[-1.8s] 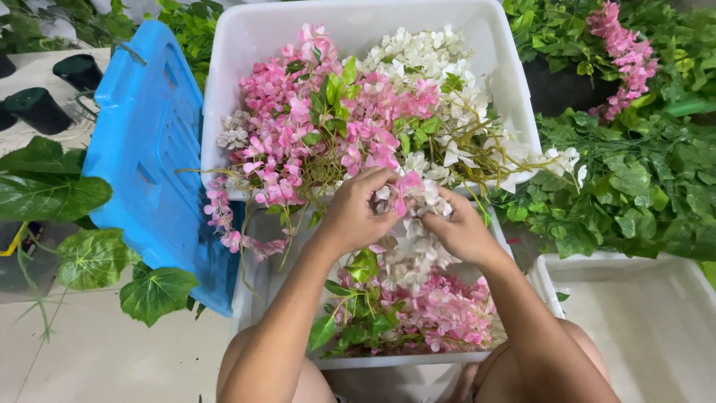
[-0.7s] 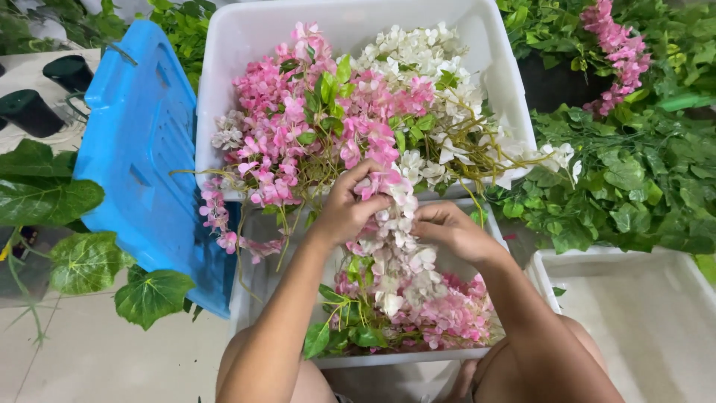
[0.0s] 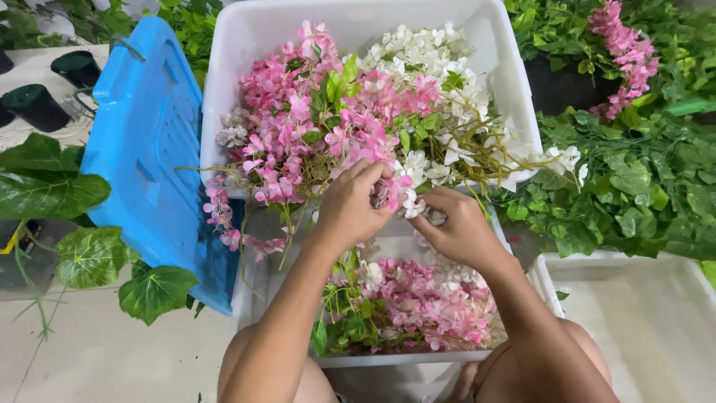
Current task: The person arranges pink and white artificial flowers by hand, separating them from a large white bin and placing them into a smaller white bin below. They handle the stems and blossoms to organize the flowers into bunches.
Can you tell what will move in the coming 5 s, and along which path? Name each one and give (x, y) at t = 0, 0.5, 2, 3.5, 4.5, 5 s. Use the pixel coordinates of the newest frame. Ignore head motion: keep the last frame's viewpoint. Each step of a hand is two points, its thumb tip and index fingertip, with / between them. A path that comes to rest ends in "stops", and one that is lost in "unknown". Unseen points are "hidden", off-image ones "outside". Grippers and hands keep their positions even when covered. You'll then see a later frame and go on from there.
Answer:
pink and white artificial flower bunch: (405, 207) (409, 218) (434, 182) (382, 226) (377, 238) (374, 258)
left hand: (393, 199)/(389, 180) (393, 190)/(391, 164) (359, 166)/(389, 171) (356, 170)/(368, 163) (355, 179)/(362, 192) (389, 174)/(384, 172)
right hand: (413, 219)/(415, 210) (412, 223)/(418, 183) (412, 271)/(412, 257) (404, 259)/(394, 227) (401, 244)/(403, 222) (403, 240)/(408, 232)

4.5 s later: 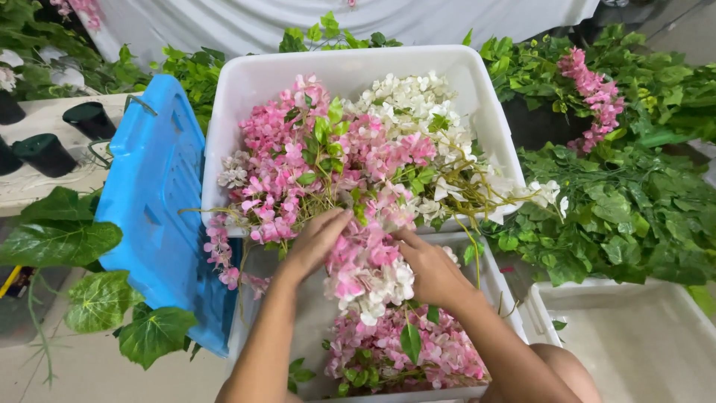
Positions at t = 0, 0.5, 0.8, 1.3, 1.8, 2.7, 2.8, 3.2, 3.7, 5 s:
pink and white artificial flower bunch: (371, 272) (369, 292) (359, 312) (360, 306) (359, 300) (356, 293) (357, 295) (362, 286) (354, 315) (347, 327)
left hand: (348, 215)/(356, 227) (381, 210)/(376, 208) (371, 220)/(361, 196) (363, 223)/(364, 199) (361, 205)/(372, 191) (358, 219)/(363, 210) (361, 221)/(370, 213) (371, 231)/(381, 220) (346, 195)/(327, 166) (344, 223)/(350, 167)
right hand: (395, 277)/(396, 255) (396, 274)/(401, 265) (408, 296)/(384, 280) (413, 299)/(392, 274) (414, 287)/(379, 265) (411, 288)/(386, 275) (412, 286)/(387, 272) (420, 282)/(379, 261) (407, 313)/(391, 308) (393, 312)/(366, 302)

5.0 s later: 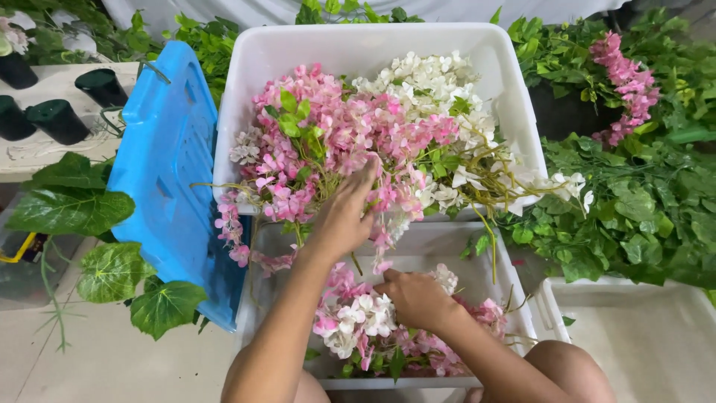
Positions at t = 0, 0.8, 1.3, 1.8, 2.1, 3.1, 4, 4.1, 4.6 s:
pink and white artificial flower bunch: (361, 313) (378, 288) (390, 288) (385, 288) (387, 293) (398, 322) (396, 318) (391, 320) (392, 313)
left hand: (364, 209)/(375, 151) (389, 205)/(378, 160) (395, 319)/(395, 236) (363, 298)/(366, 276) (366, 300)/(365, 281) (374, 328)/(380, 310) (387, 340)/(381, 306) (376, 340)/(374, 310) (383, 328)/(378, 286)
right hand: (408, 301)/(381, 290) (424, 285)/(401, 270) (415, 288)/(399, 274) (400, 307)/(394, 271) (413, 303)/(393, 276) (416, 329)/(399, 316) (401, 334)/(401, 304) (403, 327)/(398, 308) (400, 309)/(399, 282)

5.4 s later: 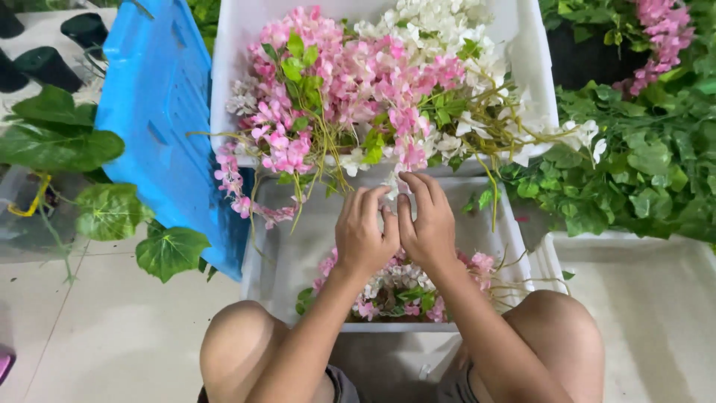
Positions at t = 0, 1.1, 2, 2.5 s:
left hand: (386, 209)/(393, 189) (317, 161)/(313, 150) (335, 159)/(332, 153) (337, 164)/(331, 156)
right hand: (403, 194)/(399, 171) (334, 194)/(343, 182) (349, 160)/(348, 156) (373, 134)/(377, 132)

